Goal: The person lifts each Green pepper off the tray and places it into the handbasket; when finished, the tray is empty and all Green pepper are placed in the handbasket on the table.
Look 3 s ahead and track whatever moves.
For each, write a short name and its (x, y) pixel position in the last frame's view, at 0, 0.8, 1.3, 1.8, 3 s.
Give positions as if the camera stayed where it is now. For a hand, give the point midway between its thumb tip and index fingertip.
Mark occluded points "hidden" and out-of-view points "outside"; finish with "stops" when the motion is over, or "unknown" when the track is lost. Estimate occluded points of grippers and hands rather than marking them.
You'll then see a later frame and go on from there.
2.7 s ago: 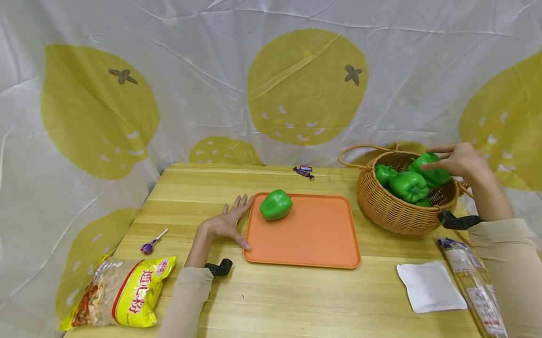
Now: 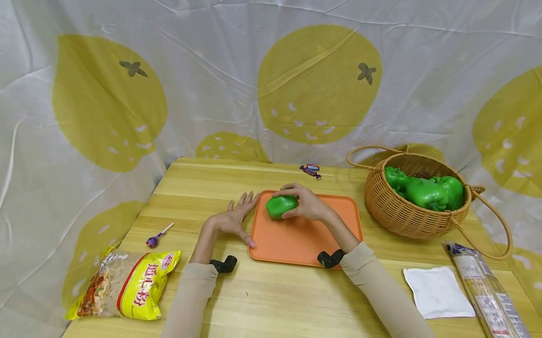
green bell pepper: (281, 206) (286, 206) (320, 202) (379, 170) (400, 174)
right hand: (272, 207) (276, 208) (311, 203) (370, 167) (385, 176)

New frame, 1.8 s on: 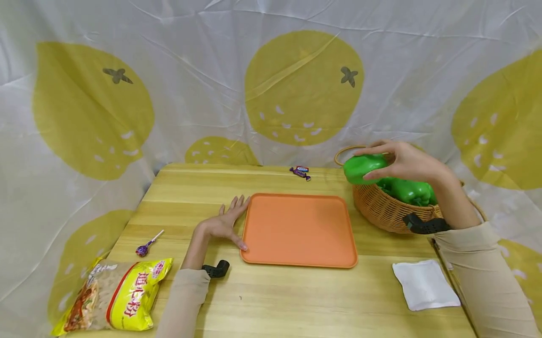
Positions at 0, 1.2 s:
green bell pepper: (364, 169) (385, 172)
right hand: (356, 167) (371, 175)

